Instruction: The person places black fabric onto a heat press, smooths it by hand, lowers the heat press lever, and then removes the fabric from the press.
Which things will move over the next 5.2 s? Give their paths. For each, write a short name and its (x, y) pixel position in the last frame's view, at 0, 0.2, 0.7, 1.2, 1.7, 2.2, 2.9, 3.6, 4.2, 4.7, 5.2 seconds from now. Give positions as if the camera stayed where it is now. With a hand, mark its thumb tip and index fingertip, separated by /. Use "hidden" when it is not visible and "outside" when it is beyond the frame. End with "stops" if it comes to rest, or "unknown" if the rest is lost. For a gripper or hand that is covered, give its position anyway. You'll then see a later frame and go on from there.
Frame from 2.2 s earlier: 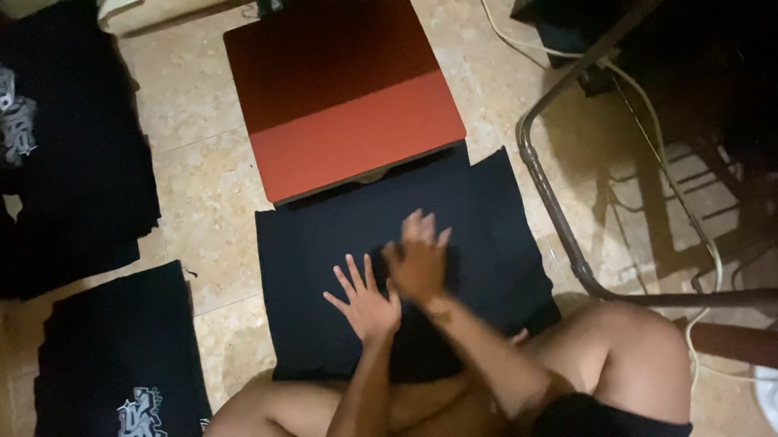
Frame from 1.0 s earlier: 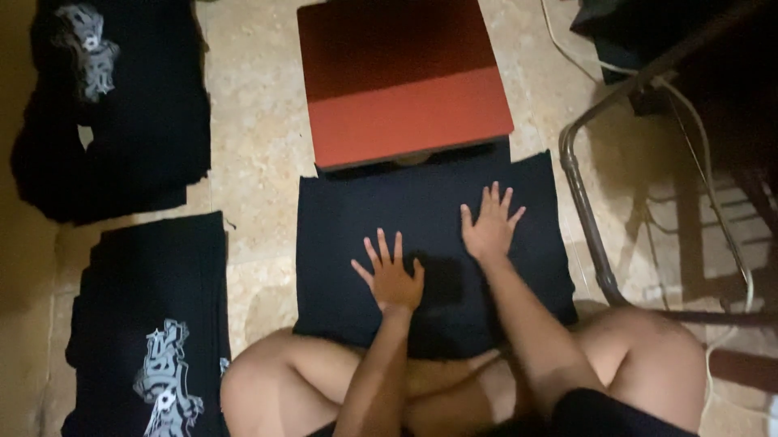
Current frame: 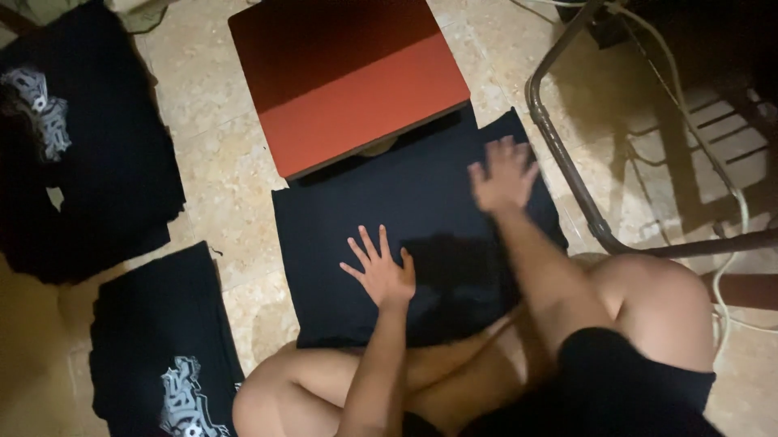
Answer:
left hand: (403, 251)/(380, 227) (403, 251)/(380, 225) (405, 252)/(383, 226) (329, 230)/(307, 214) (374, 228)/(359, 202) (403, 241)/(387, 214) (380, 241)/(358, 218) (372, 250)/(352, 227) (367, 248)/(349, 225) stops
right hand: (471, 165)/(487, 145) (461, 160)/(484, 135) (478, 178)/(499, 154) (408, 246)/(410, 216) (409, 243)/(412, 214) (408, 246)/(411, 215) (405, 243)/(410, 215) (421, 233)/(429, 205) (381, 217)/(391, 191) (443, 165)/(464, 137) (419, 188)/(425, 160)

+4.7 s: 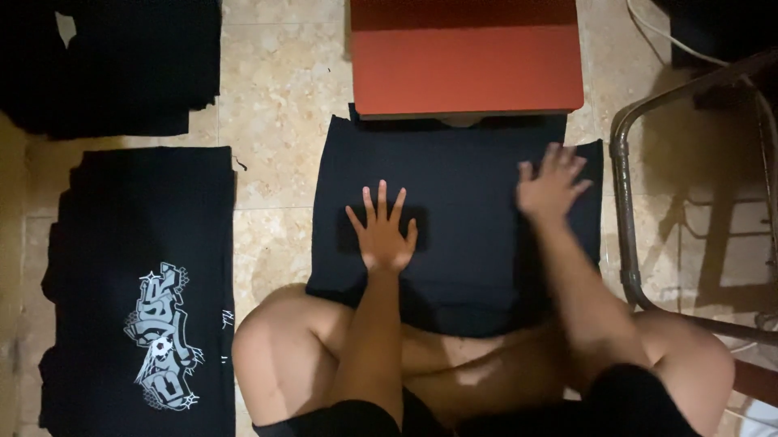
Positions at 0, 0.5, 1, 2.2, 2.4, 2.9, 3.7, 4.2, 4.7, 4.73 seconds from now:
left hand: (413, 220)/(403, 189) (409, 220)/(405, 190) (411, 219)/(405, 190) (413, 221)/(407, 191) (413, 220)/(407, 190) (413, 222)/(408, 191) (419, 221)/(412, 191) (421, 217)/(414, 188) (446, 191)/(446, 164) (425, 182)/(422, 155)
right hand: (518, 167)/(548, 146) (485, 180)/(499, 154) (447, 219)/(447, 194) (443, 217)/(452, 190) (449, 218)/(459, 191) (531, 197)/(560, 178) (431, 241)/(445, 205) (570, 218)/(601, 212) stops

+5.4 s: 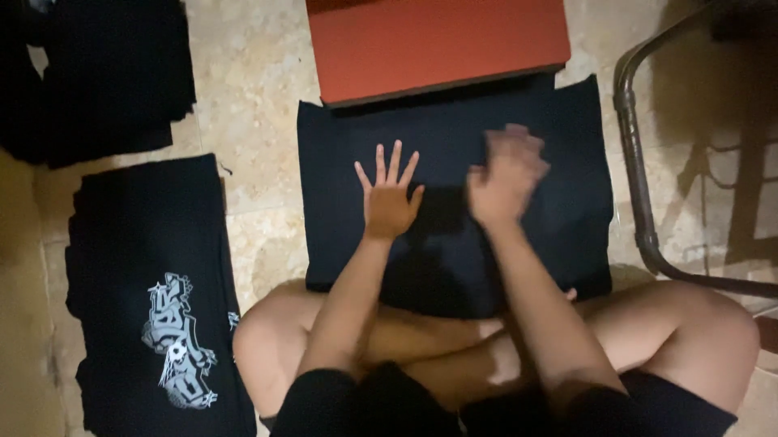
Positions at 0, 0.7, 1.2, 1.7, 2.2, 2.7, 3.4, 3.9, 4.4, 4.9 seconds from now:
plain black fabric piece: (455, 202) (458, 219) stops
left hand: (419, 187)/(414, 152) (436, 217)/(425, 194) (390, 176)/(373, 148) (333, 164)/(309, 144) (422, 192)/(419, 162) (423, 188)/(418, 158) (422, 191)/(416, 160) (423, 191)/(417, 157) (424, 189)/(418, 157) (350, 171)/(322, 158)
right hand: (476, 165)/(512, 137) (442, 208)/(452, 181) (524, 153)/(555, 135) (524, 152)/(557, 135) (424, 196)/(428, 162) (431, 192)/(441, 159) (439, 165)/(454, 148) (451, 157)/(470, 143) (499, 154)/(525, 139) (497, 157)/(522, 138)

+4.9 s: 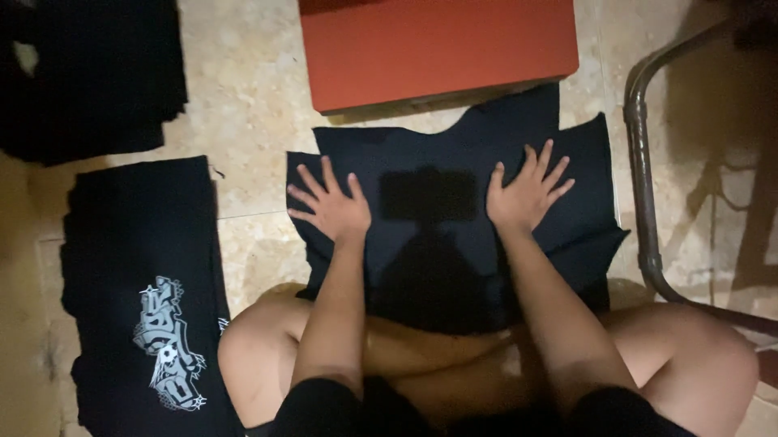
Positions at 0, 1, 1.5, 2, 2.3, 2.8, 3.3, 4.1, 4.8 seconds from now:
plain black fabric piece: (455, 231) (464, 233) (474, 236) (482, 230) (489, 225) (494, 229) (498, 220) (502, 224) (527, 218)
left hand: (346, 177)/(316, 163) (362, 218)/(363, 199) (358, 225)/(363, 196) (357, 225)/(362, 194) (358, 224)/(361, 194) (359, 221)/(361, 190) (375, 216)/(371, 187) (392, 215)/(395, 186) (421, 234)/(420, 200)
right hand: (500, 167)/(526, 148) (406, 210)/(429, 208) (438, 222)/(463, 223) (468, 227)/(487, 223) (483, 231)/(498, 229) (490, 238)/(513, 237) (511, 233)/(537, 218) (522, 241)/(535, 240) (508, 191)/(528, 185)

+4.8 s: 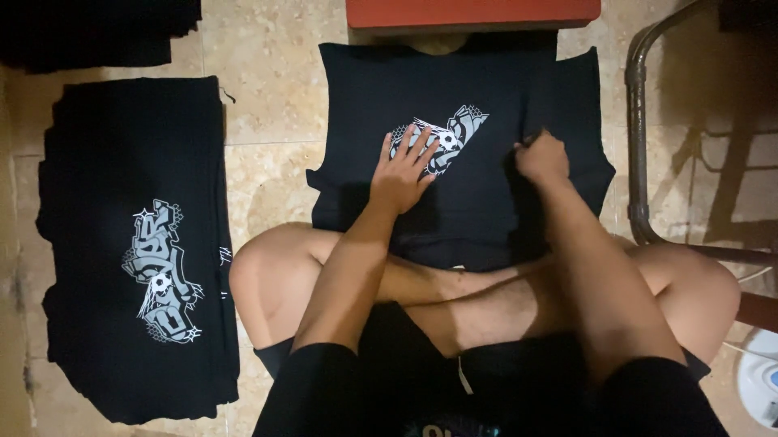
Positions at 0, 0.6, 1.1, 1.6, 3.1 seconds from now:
plain black fabric piece: (529, 176) (568, 186) (636, 162) (749, 121) (642, 172)
left hand: (437, 174)/(439, 140) (433, 172)/(435, 137) (433, 174)/(435, 140) (680, 169)/(675, 134) (422, 169)/(412, 137)
right hand: (517, 145)/(534, 143) (631, 193)/(652, 204) unknown

